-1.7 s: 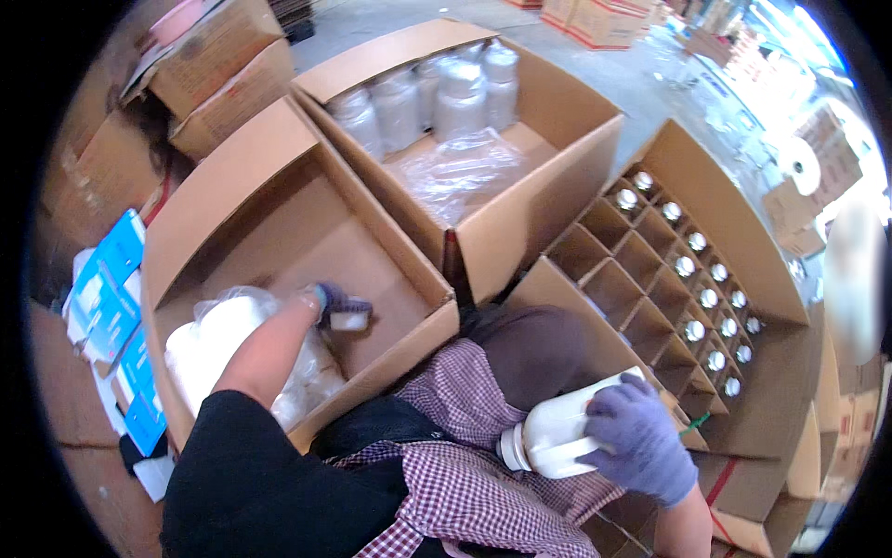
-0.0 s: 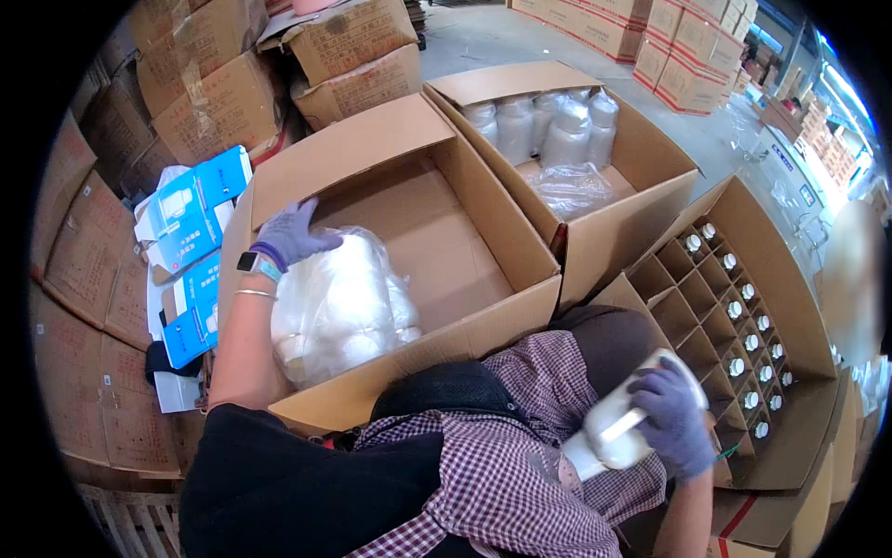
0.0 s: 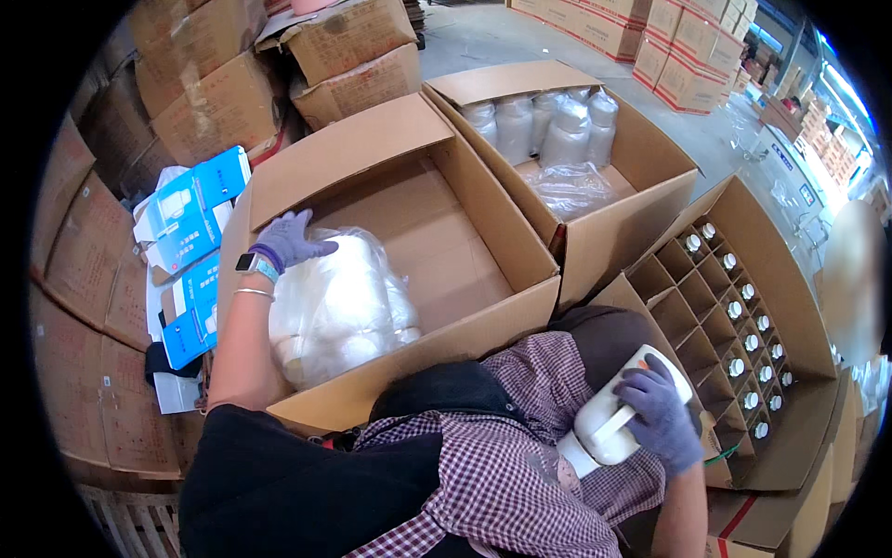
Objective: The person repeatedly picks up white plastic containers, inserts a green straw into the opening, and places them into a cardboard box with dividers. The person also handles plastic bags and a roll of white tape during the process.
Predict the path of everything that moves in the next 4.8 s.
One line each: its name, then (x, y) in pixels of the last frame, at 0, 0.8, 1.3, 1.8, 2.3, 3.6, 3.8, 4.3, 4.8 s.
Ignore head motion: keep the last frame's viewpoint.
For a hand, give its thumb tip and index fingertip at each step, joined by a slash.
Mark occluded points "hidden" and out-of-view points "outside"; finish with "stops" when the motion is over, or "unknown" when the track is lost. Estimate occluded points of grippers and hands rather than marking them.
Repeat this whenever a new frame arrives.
white thermos jug with handle: (627, 410) (632, 406) (640, 409) (647, 402) (646, 391) outside outside hidden hidden
white thermos cup lid: (577, 453) (568, 448) (592, 447) (600, 445) (599, 448) outside hidden hidden hidden
clear plastic bag: (348, 300) (397, 307) (668, 231) (669, 319) (587, 334) outside hidden hidden hidden
left hand: (330, 250)/(311, 205) (436, 308)/(444, 296) (769, 183)/(769, 218) (701, 295)/(703, 293) (605, 390)/(604, 363) (665, 319)/(691, 317) (620, 277)/(647, 267) (359, 170)/(347, 151) (368, 244)/(349, 228)
right hand: (633, 418)/(631, 404) (624, 430)/(621, 398) (641, 367)/(731, 351) (721, 340)/(728, 335) (629, 443)/(637, 436) outside outside outside (657, 407)/(670, 387)

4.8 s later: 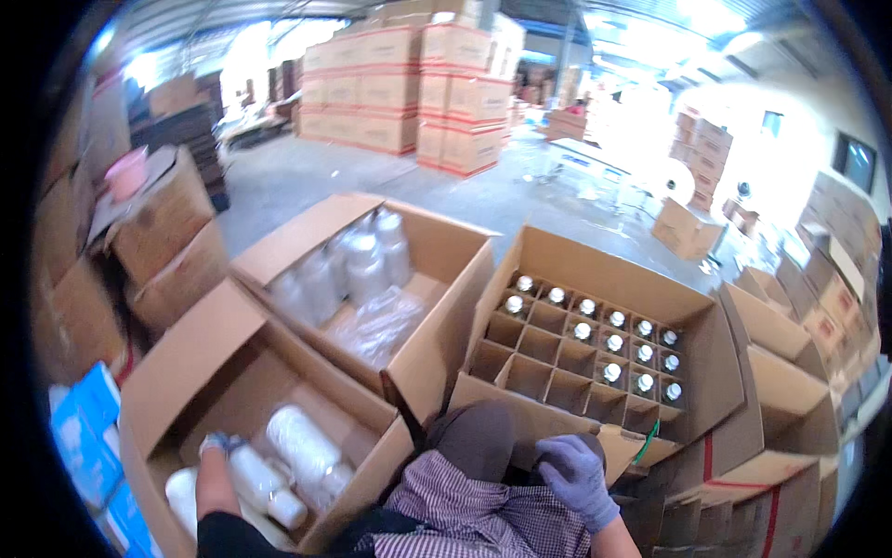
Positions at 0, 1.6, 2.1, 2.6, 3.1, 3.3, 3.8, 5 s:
white thermos jug with handle: (256, 477) (527, 403) (546, 429) (626, 457) (621, 467) (633, 467) (587, 453) (525, 468)
white thermos cup lid: (287, 509) (639, 381) stops
round white thermos base: hidden (435, 373) (503, 397) (546, 354) (531, 379) stops
silver glass liner with white stopper: (610, 372) (610, 372) (610, 372) (610, 372) (610, 372) (611, 370) (581, 455) (641, 494)
left hand: (240, 441)/(218, 430) (429, 384)/(424, 369) (482, 401)/(491, 396) (543, 369)/(528, 361) (600, 386)/(599, 361) (603, 381)/(600, 359) (544, 457)/(572, 365) (537, 476)/(539, 431)
right hand: (544, 465)/(544, 446) (566, 414)/(537, 418) (609, 449)/(600, 439) (666, 495)/(696, 472) (659, 497)/(684, 485) (673, 498)/(695, 485) (694, 470)/(697, 443) (605, 505)/(687, 433)

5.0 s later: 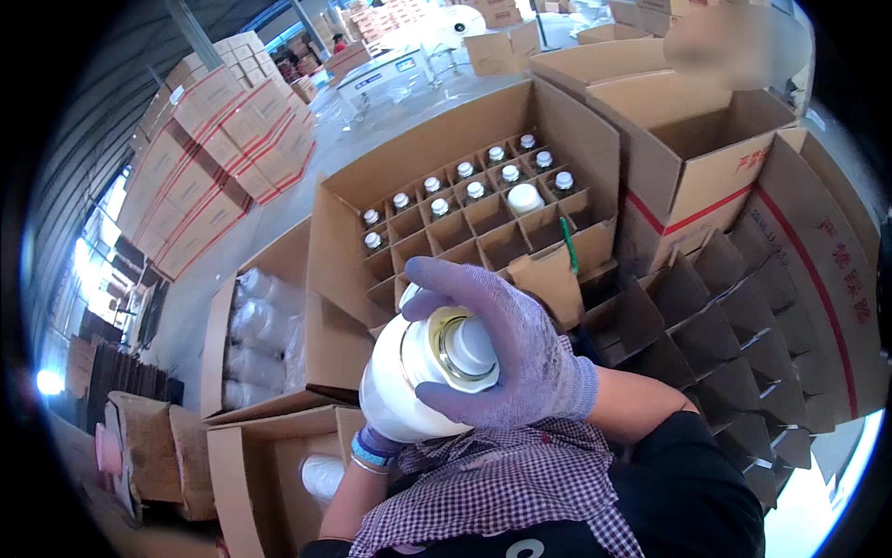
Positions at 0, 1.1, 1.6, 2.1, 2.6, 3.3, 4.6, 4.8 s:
white thermos jug with handle: (415, 377) (376, 341) (369, 340) (413, 343) (389, 362) (451, 360) (423, 367) (423, 367)
white thermos cup lid: (524, 199) (524, 199) (493, 185) (504, 339) (489, 364) (476, 415) (470, 422) (470, 422)
round white thermos base: (410, 296) (410, 296) (410, 296) (410, 296) (410, 296) (426, 288) (402, 270) (424, 240)
silver glass liner with white stopper: (467, 347) (418, 299) (419, 301) (369, 353) (400, 346) (439, 336) hidden hidden
left hand: (430, 377)/(419, 332) (343, 385)/(355, 361) (333, 377)/(341, 358) (390, 409)/(359, 366) (347, 412)/(331, 378) (442, 301)/(426, 278) (428, 313)/(367, 257) (447, 316)/(402, 253)
right hand: (428, 388)/(425, 256) (438, 238)/(427, 229) (505, 213)/(501, 174) (501, 303)/(466, 337) (490, 331)/(468, 365) (471, 324)/(456, 304) (422, 267)/(415, 238) (427, 258)/(415, 227)

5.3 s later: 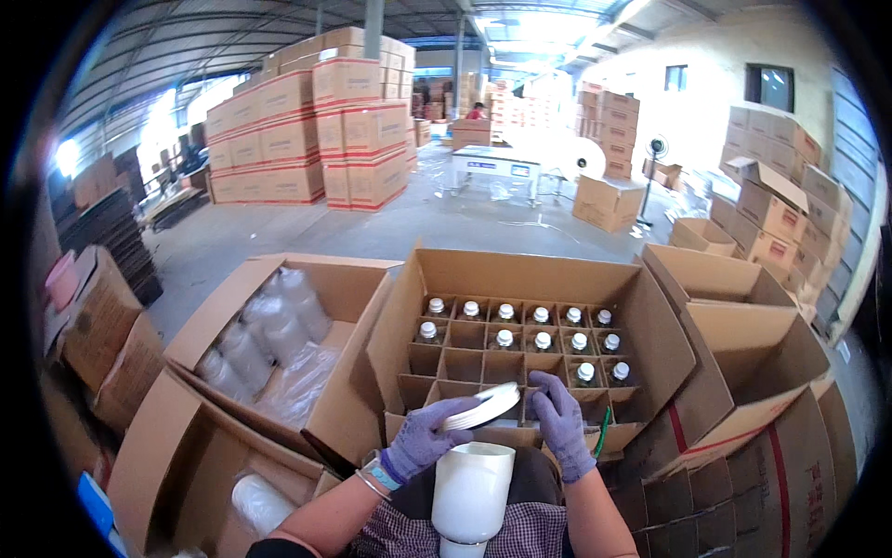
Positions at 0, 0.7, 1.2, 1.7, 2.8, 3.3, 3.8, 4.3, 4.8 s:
white thermos jug with handle: (471, 492) (474, 496) (479, 485) (489, 521) (478, 499) (498, 519) (488, 496) (484, 552) (506, 537)
round white thermos base: (481, 407) (476, 453) (488, 437) (505, 474) (497, 465) (524, 488) (504, 454) (499, 550) (537, 522)
green-handled pronged tool: (604, 432) (604, 432) (604, 432) (604, 432) (604, 432) (604, 432) (639, 431) (552, 518) (552, 488)
left hand: (477, 442)/(480, 407) (460, 475)/(470, 465) (443, 428)/(439, 412) (467, 516)/(463, 483) (450, 520)/(454, 475) (474, 539)/(465, 491) (458, 494)/(462, 469) (447, 525)/(482, 511) outside/(478, 518)
right hand: (528, 402)/(520, 388) (494, 462)/(480, 459) (516, 467)/(503, 451) (475, 510)/(464, 477) (512, 455)/(504, 420) (502, 476)/(498, 454) (628, 414)/(631, 422) (557, 534)/(544, 538) (545, 514)/(552, 506)

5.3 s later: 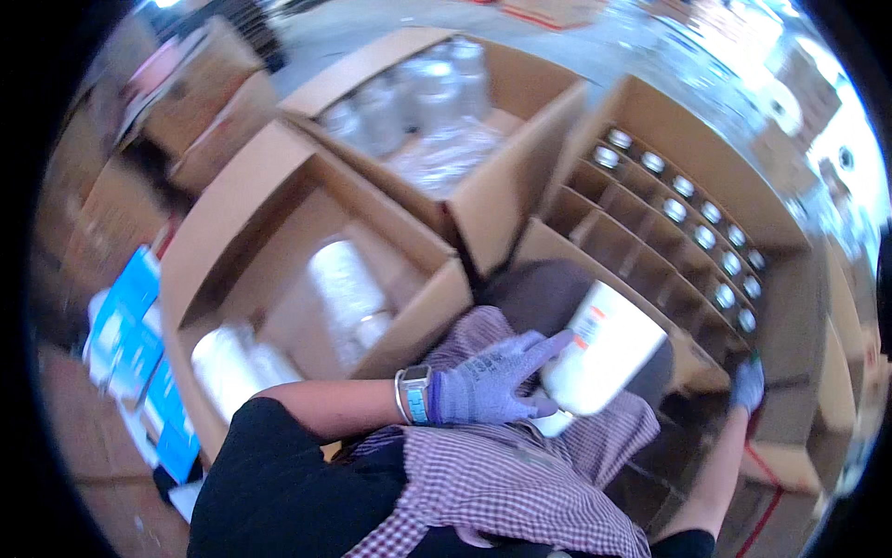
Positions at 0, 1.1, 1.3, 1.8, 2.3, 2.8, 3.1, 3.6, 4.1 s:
white thermos jug with handle: (602, 352) (604, 351) (604, 351) (604, 351) (601, 346) (725, 443) outside hidden hidden
white thermos cup lid: (553, 418) (554, 418) (554, 418) (554, 418) (552, 424) (687, 496) outside hidden hidden
green-handled pronged tool: (754, 360) (735, 384) stops
clear plastic bag: (351, 300) (632, 119) (690, 208) (648, 216) (598, 315) (717, 406) outside hidden hidden
white thermos jug with handle: (347, 286) (347, 286) (347, 286) (347, 286) (347, 286) hidden hidden hidden (366, 277)
white thermos cup lid: (374, 332) hidden hidden hidden hidden hidden hidden hidden (415, 290)
left hand: (545, 402)/(557, 325) outside (678, 100)/(673, 125) (582, 173)/(591, 165) (548, 361)/(547, 336) (632, 478)/(652, 463) (627, 435)/(658, 426) (490, 216)/(498, 194) (341, 257)/(330, 272)
right hand: (742, 351)/(741, 354) (565, 356)/(689, 251) (664, 227)/(678, 208) (710, 250)/(705, 239) (588, 421)/(597, 405) (661, 473)/(704, 475) outside outside (707, 466)/(718, 456)

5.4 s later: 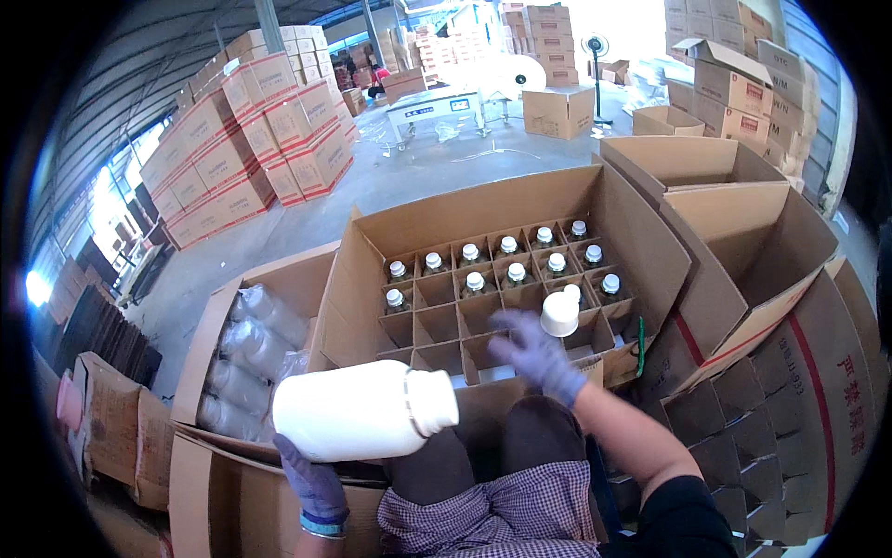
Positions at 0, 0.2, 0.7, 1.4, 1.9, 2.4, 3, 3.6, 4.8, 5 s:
white thermos jug with handle: (360, 410) (392, 421) (438, 431) (646, 363) (616, 354) (499, 466) (514, 456) (446, 502) (373, 419) (377, 433)
white thermos cup lid: (559, 314) (559, 314) (559, 314) (559, 314) (559, 314) (559, 314) (559, 314) (559, 314) (478, 365) (468, 425)
round white thermos base: (279, 416) (307, 418) (351, 425) (492, 368) stops
silver glass liner with white stopper: (394, 300) (394, 300) (394, 300) (394, 300) (387, 272) (425, 539) (444, 491) (506, 482) (426, 388) hidden
left hand: (279, 441)/(292, 413) (305, 448)/(315, 418) (340, 448)/(362, 422) (467, 293)/(452, 282) (384, 279)/(367, 261) (448, 511)/(398, 418) (450, 508)/(436, 468) (432, 501)/(430, 455) (320, 450)/(330, 427) (336, 475)/(332, 442)
right hand: (490, 349)/(496, 314) (490, 400)/(466, 413) (518, 449)/(513, 408) (659, 396)/(695, 366) (667, 385)/(685, 353) (573, 428)/(551, 376) (574, 419)/(569, 410) (490, 556)/(529, 470) (495, 389)/(478, 331) (478, 434)/(463, 393)

